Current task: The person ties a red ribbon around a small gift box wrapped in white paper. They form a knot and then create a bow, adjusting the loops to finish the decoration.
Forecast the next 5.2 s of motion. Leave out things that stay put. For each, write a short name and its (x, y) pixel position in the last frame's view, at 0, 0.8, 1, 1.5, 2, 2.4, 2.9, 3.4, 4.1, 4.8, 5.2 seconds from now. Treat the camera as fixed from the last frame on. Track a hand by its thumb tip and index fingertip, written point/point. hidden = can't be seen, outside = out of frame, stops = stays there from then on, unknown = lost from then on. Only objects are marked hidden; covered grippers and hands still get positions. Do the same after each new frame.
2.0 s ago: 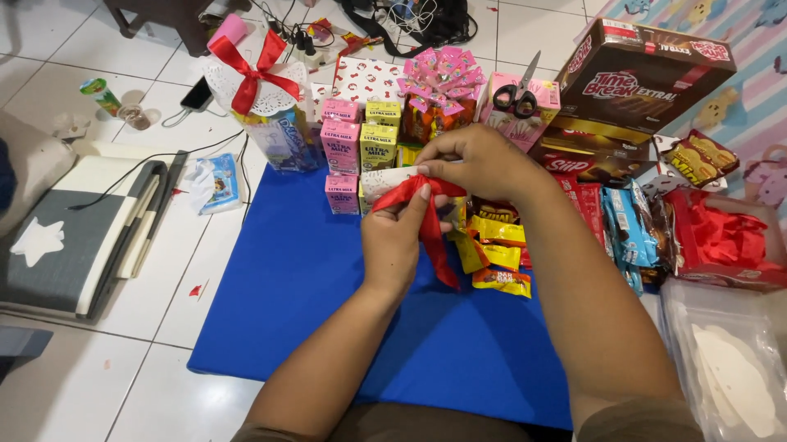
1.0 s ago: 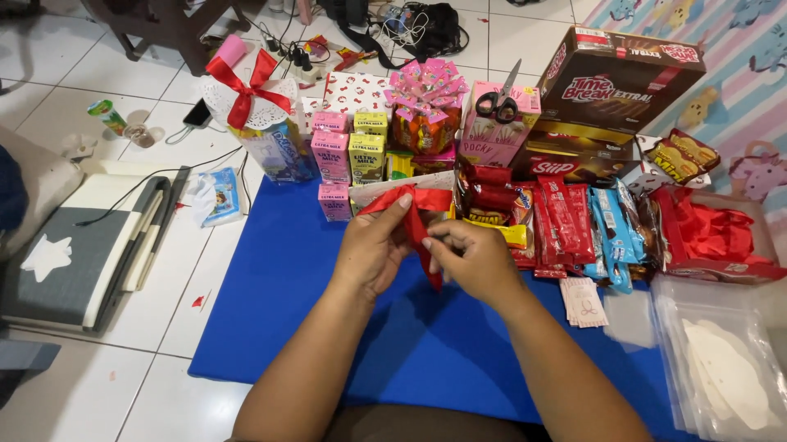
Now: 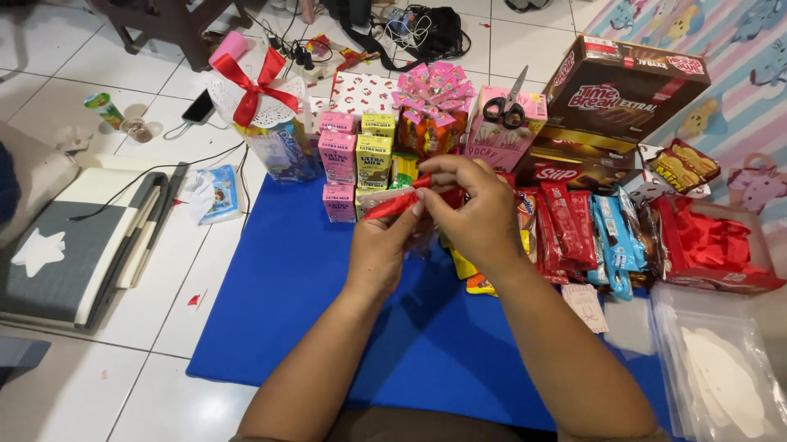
clear gift bag with white doily top: (416, 227) (413, 216) (414, 214) (415, 214) (416, 212) (411, 210) (416, 217) (416, 214) (419, 214) (418, 219) (418, 221)
left hand: (424, 201)/(426, 199) (421, 200)/(422, 193) (419, 209)/(419, 202) (424, 202)/(426, 197) (418, 204)/(421, 196) (420, 205)/(419, 194) (416, 224)/(412, 200) (425, 205)/(423, 199) (418, 197)/(425, 199) (401, 210)/(412, 201) (413, 209)/(419, 196)
right hand: (422, 192)/(423, 167) (465, 288)/(457, 320) (489, 226)/(467, 227) (435, 219)/(443, 210) (429, 203)/(435, 201) (435, 197)/(440, 193) (440, 199)/(445, 194) (435, 203)/(440, 200) (440, 198)/(447, 193) (437, 202)/(425, 195) (432, 203)/(424, 195)

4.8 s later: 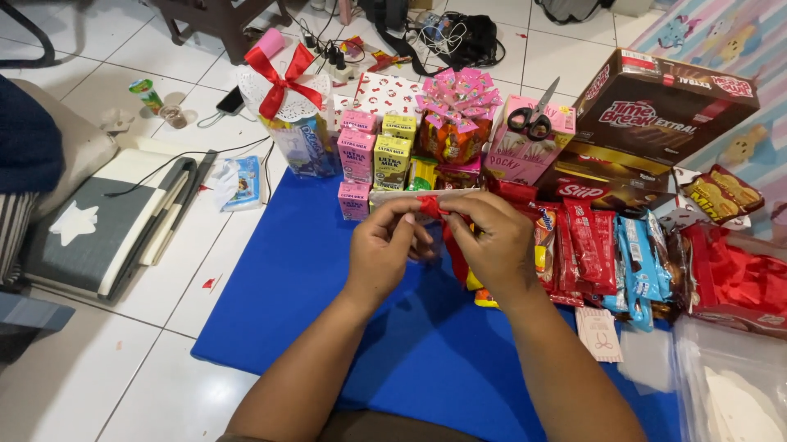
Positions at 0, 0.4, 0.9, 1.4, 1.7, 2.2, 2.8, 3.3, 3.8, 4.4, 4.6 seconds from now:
left hand: (411, 215)/(423, 207) (423, 215)/(430, 202) (430, 210)/(433, 207) (415, 218)/(429, 204) (413, 215)/(431, 202) (421, 215)/(428, 205) (417, 210)/(415, 210) (393, 207)/(393, 211) (374, 197)/(376, 202) (407, 216)/(382, 198) (393, 208)/(384, 208)
right hand: (448, 210)/(435, 202) (442, 211)/(434, 201) (439, 211)/(437, 202) (433, 213)/(440, 199) (432, 214)/(439, 197) (427, 213)/(428, 201) (440, 209)/(434, 192) (467, 204)/(470, 190) (475, 202)/(484, 187) stops

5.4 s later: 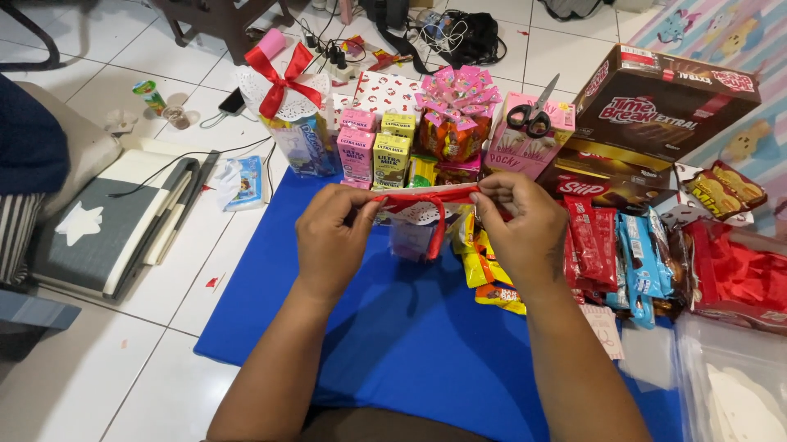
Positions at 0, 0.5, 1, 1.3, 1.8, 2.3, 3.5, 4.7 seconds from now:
clear gift bag with white doily top: (419, 225) (417, 225) (415, 224) (418, 224) (404, 213) (406, 217) (417, 224) (420, 217)
left hand: (379, 197)/(377, 199) (421, 178)/(425, 164) (425, 169)/(424, 175) (420, 166)/(417, 173) (420, 170)/(418, 174) (426, 164)/(427, 166) (400, 207)/(406, 176) (390, 195)/(394, 211)
right hand: (478, 194)/(485, 182) (453, 157)/(457, 146) (426, 198)/(446, 184) (440, 212)/(446, 209) (387, 214)/(420, 227) (422, 218)/(432, 227) (479, 196)/(494, 177) (475, 196)/(467, 211)

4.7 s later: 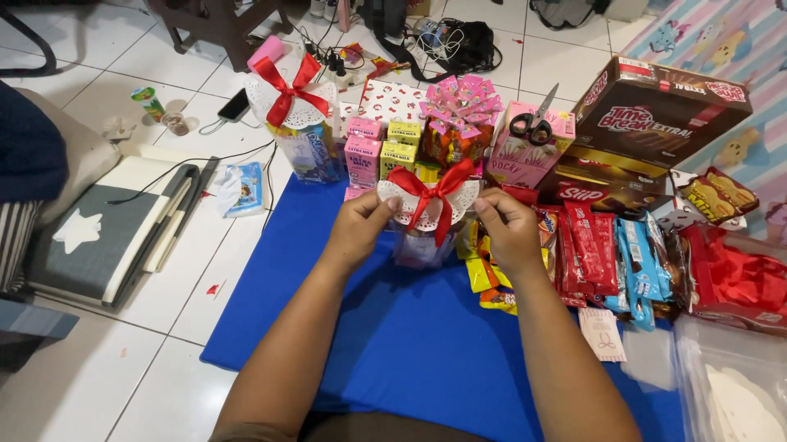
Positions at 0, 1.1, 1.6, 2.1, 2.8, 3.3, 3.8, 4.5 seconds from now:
left hand: (397, 201)/(401, 217) (394, 222)/(387, 227) (392, 175)/(391, 165) (408, 170)/(397, 151) (419, 215)/(414, 218) (423, 216)/(422, 212) (419, 224)/(418, 200) (389, 207)/(402, 192)
right hand: (481, 201)/(473, 216) (481, 202)/(480, 198) (430, 194)/(432, 181) (436, 189)/(437, 184) (434, 190)/(437, 184) (448, 208)/(456, 198) (446, 220)/(439, 216) (434, 231)/(431, 221)

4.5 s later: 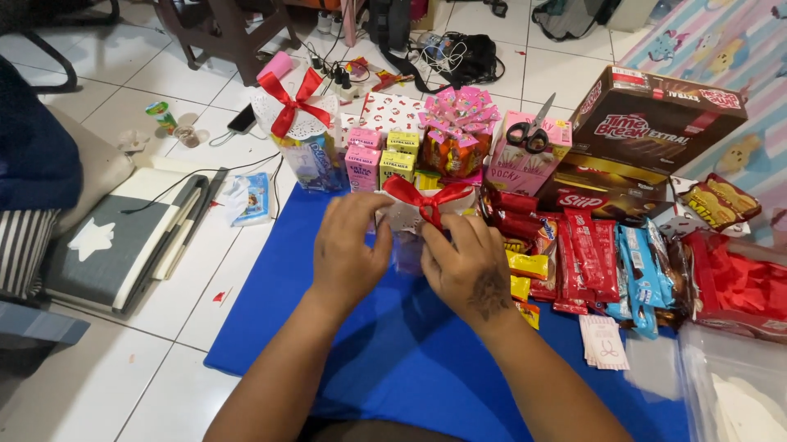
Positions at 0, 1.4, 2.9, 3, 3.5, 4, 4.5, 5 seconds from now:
red satin ribbon: (428, 203) (431, 192) (426, 194) (425, 197) (424, 199) (424, 200) (424, 199) (283, 131)
left hand: (385, 215)/(397, 201) (442, 179)/(450, 170) (425, 175)/(433, 156) (417, 182)/(426, 158) (402, 185)/(412, 167) (403, 215)/(412, 190) (400, 176)/(382, 137) (422, 202)/(410, 193)
right hand: (430, 238)/(426, 229) (429, 231)/(437, 209) (420, 225)/(429, 218) (442, 215)/(451, 210) (461, 209)/(478, 174) (457, 208)/(466, 183) (459, 208)/(465, 187) (456, 209)/(460, 190)

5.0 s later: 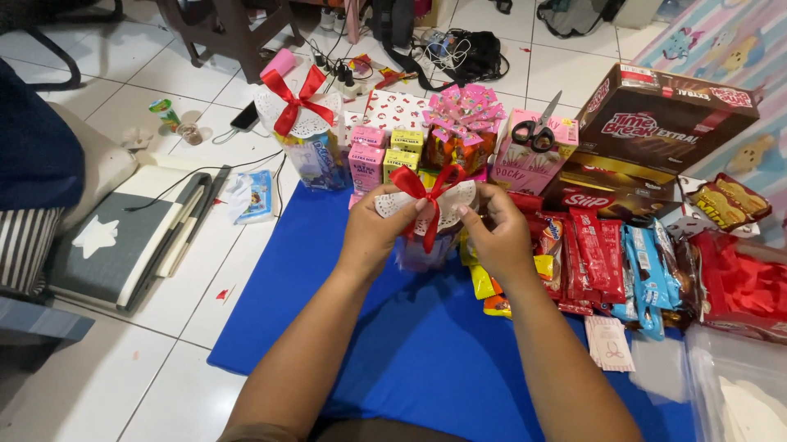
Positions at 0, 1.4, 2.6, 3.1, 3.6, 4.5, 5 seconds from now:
clear gift bag with white doily top: (425, 223) (283, 211) (298, 166) (302, 167) (304, 166) (331, 164) (331, 164)
left hand: (426, 201)/(413, 192) (291, 238)/(270, 216) (311, 205)/(293, 180) (314, 208)/(296, 179) (315, 211)/(280, 175) (475, 262)/(490, 260) (466, 256)/(480, 255)
right hand: (460, 208)/(464, 189) (389, 304)/(387, 301) (389, 298)/(382, 290) (389, 296)/(383, 289) (389, 297)/(383, 288) (520, 276)/(525, 268) (705, 391)/(742, 363)

